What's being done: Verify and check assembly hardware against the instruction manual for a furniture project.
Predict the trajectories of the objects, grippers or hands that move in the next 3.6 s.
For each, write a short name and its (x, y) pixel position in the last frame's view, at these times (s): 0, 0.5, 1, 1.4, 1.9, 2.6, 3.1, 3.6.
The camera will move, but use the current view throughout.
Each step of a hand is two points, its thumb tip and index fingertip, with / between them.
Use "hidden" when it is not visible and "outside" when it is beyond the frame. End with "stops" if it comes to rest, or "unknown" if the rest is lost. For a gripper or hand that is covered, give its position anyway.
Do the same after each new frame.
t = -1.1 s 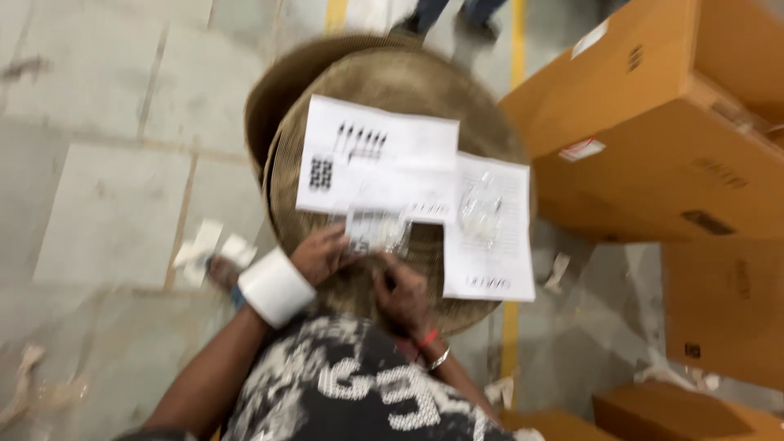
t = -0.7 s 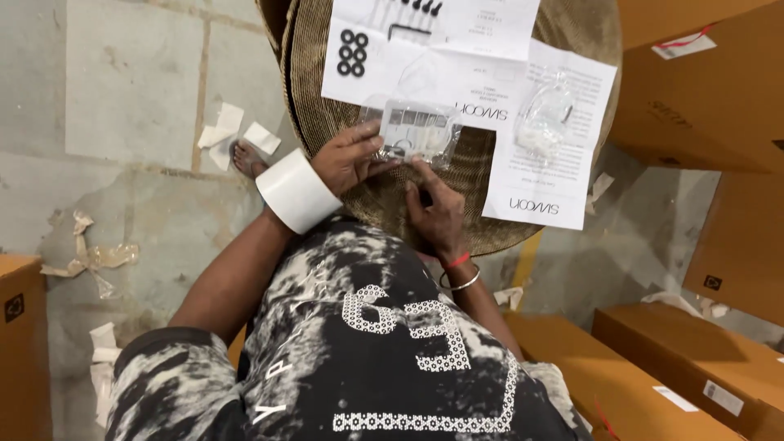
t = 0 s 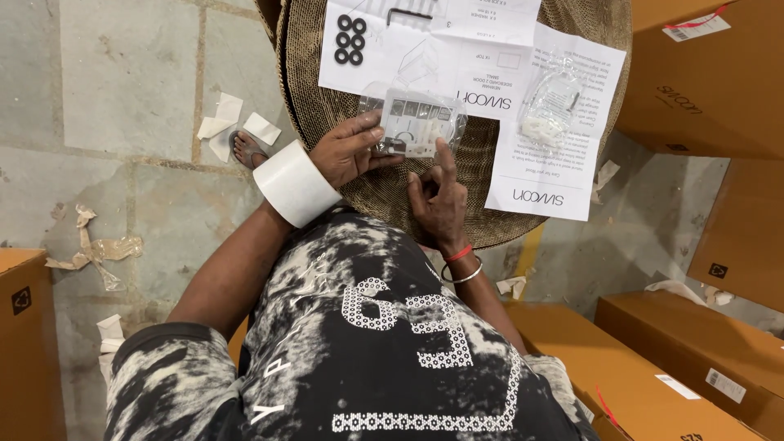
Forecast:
clear plastic hardware pack with screws: (418, 125) (419, 128) (419, 130) (412, 129) (411, 124) (411, 126) (420, 143) (419, 147)
left hand: (379, 128)/(398, 115) (381, 131)/(400, 121) (388, 139)/(407, 129) (386, 134)/(401, 136) (383, 130)/(398, 131) (383, 133)/(400, 131) (388, 145)/(404, 145) (389, 145)/(409, 149)
right hand: (412, 175)/(440, 139) (409, 174)/(420, 149) (407, 176)/(417, 151) (408, 174)/(427, 141) (414, 172)/(437, 145) (417, 172)/(453, 138) (482, 159)/(459, 144) (465, 153)/(468, 147)

